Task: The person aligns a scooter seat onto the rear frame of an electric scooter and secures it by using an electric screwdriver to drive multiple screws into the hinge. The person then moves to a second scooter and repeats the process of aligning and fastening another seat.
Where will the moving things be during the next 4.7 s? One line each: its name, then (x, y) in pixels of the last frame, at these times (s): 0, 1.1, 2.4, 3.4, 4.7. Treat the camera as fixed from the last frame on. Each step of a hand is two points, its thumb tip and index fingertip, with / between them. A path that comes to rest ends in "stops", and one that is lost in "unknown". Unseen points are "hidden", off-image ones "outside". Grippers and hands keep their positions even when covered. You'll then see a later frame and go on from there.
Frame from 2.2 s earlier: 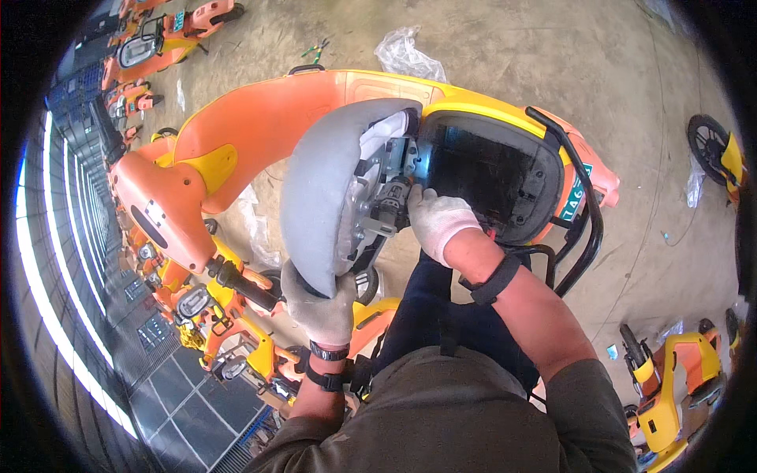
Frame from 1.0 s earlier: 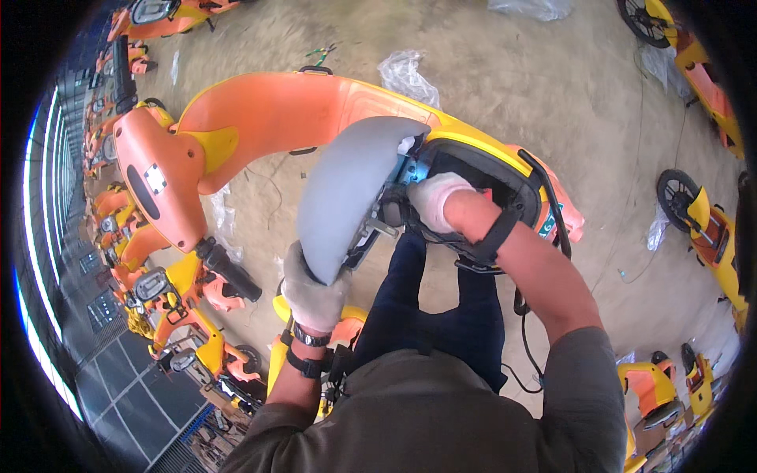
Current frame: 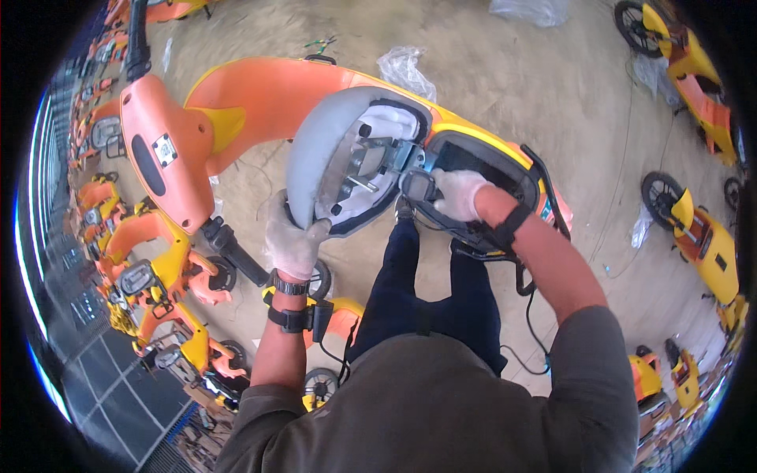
gray scooter seat: (352, 160) (356, 138) (350, 148) (351, 141) (340, 156)
cordless electric screwdriver: (422, 187) (435, 187) (470, 162) (451, 170) (524, 289)
left hand: (322, 223)/(292, 192) (332, 206)/(311, 174) (324, 207)/(299, 179) (330, 205)/(304, 178) (337, 274)/(329, 263)
right hand: (441, 205)/(441, 181) (452, 199)/(453, 178) (473, 192)/(474, 169) (468, 176)/(463, 157) (501, 309)/(505, 280)

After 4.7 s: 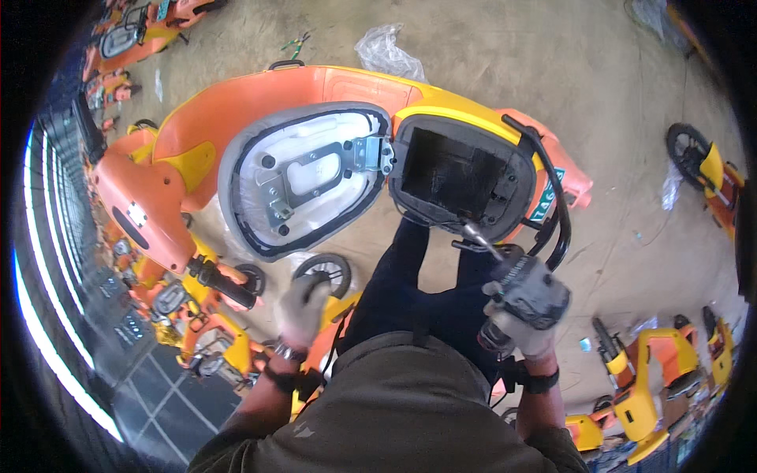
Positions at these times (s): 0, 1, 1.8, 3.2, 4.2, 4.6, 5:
gray scooter seat: (303, 177) (303, 177) (303, 177) (303, 177) (304, 160) (305, 143) (309, 137)
cordless electric screwdriver: (524, 293) (580, 283) (442, 130) (502, 114) (400, 122) (414, 113) (384, 121)
left hand: (323, 288)/(316, 277) (379, 159)/(365, 161) (435, 161)/(415, 142) (414, 173)/(410, 168) (331, 213)/(317, 208) (335, 204)/(321, 198) (335, 204)/(319, 195)
right hand: (496, 318)/(501, 283) (565, 292)/(555, 278) (447, 165)/(448, 142) (521, 123)/(511, 109) (427, 144)/(416, 130) (443, 134)/(423, 122) (415, 142)/(401, 130)

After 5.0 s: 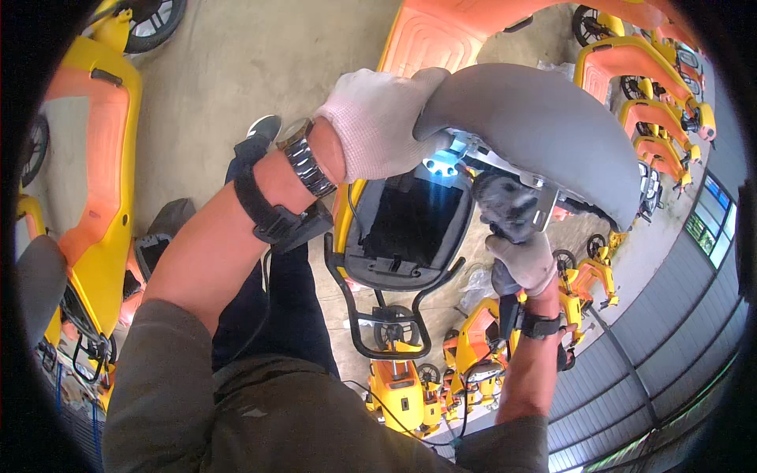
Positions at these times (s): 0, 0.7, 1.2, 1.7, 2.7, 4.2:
gray scooter seat: (532, 140) (535, 137) (532, 132) (536, 145) (511, 134) (511, 134)
cordless electric screwdriver: (509, 209) (469, 208) (460, 198) (453, 179) (385, 366) (341, 379)
left hand: (439, 132)/(436, 85) (435, 127)/(436, 89) (446, 121)/(443, 76) (443, 121)/(450, 79) (263, 233)/(270, 228) (338, 241)/(342, 229)
right hand: (492, 241)/(493, 216) (454, 236)/(462, 217) (449, 226)/(460, 200) (455, 212)/(454, 188) (379, 364)/(378, 358) (332, 380)/(333, 375)

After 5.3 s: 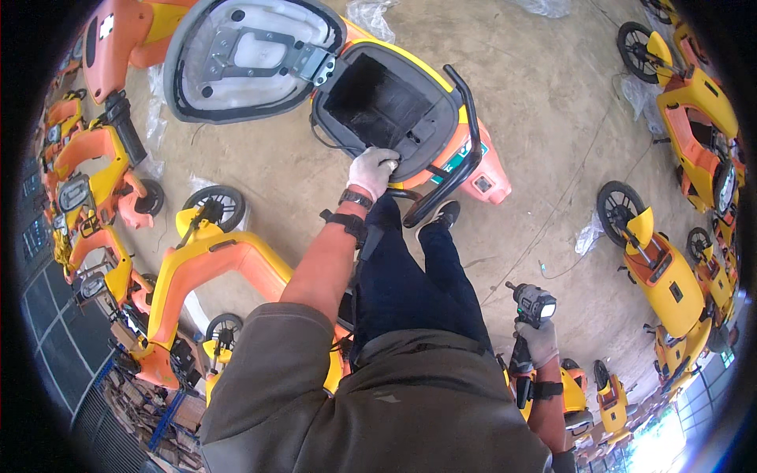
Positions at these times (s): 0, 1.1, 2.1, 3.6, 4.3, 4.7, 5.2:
cordless electric screwdriver: (532, 313) (559, 208) (374, 52) (357, 53) (361, 57) (353, 59) (370, 64)
left hand: (392, 165)/(394, 158) (355, 247)/(354, 244) (343, 262)/(345, 259) (350, 272)/(351, 270) stops
right hand: (518, 327)/(519, 323) (550, 243)/(540, 205) (373, 76)/(376, 67) (369, 76)/(370, 71) (380, 63)/(379, 51) (370, 49)/(369, 46) (379, 49)/(368, 49)

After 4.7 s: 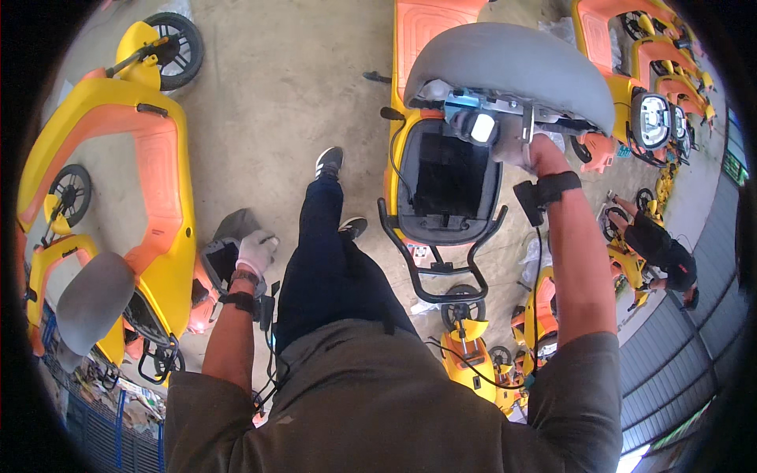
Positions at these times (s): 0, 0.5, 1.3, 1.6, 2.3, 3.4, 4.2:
cordless electric screwdriver: (477, 128) (477, 143) (518, 166) (512, 160) (490, 142) (521, 267) (487, 304)
left hand: (276, 242)/(275, 238) (276, 245)/(275, 241) (266, 248)/(264, 244) (264, 249)/(264, 244) (269, 249)/(269, 244) (277, 285)/(276, 282) (279, 328)/(275, 325)
right hand: (499, 150)/(493, 136) (499, 153)/(488, 133) (500, 187)/(499, 177) (496, 181)/(495, 170) (506, 164)/(499, 144) (510, 281)/(509, 277) (478, 315)/(479, 310)

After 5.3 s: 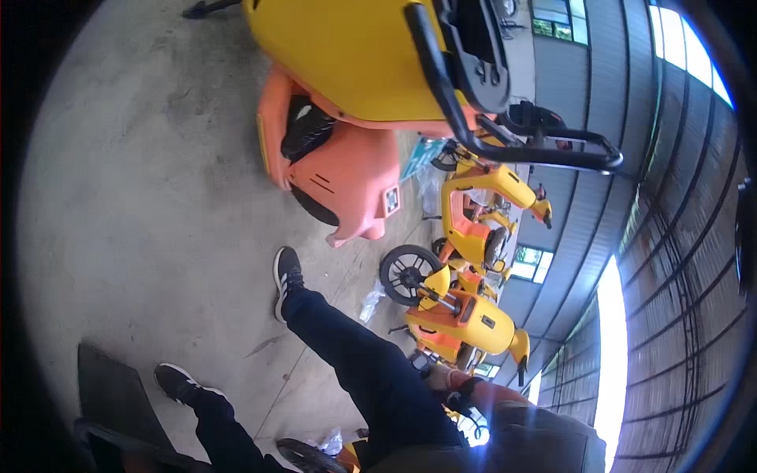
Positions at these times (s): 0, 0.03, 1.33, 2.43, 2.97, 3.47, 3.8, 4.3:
cordless electric screwdriver: (421, 364) (419, 364) (428, 363) (412, 365) (406, 362) (426, 332) (436, 329) (417, 321)
left hand: (111, 380)/(107, 372) (111, 382)/(107, 374) (152, 411)/(143, 402) (158, 415)/(148, 407) (147, 410)/(136, 401) (109, 412)/(93, 398) (176, 329)/(161, 296) (632, 212)/(619, 202)
right hand: (417, 387)/(417, 382) (414, 385)/(415, 380) (426, 383)/(427, 376) (405, 385)/(407, 378) (405, 381)/(410, 373) (430, 354)/(427, 345) (431, 351)/(426, 346) (407, 335)/(405, 331)

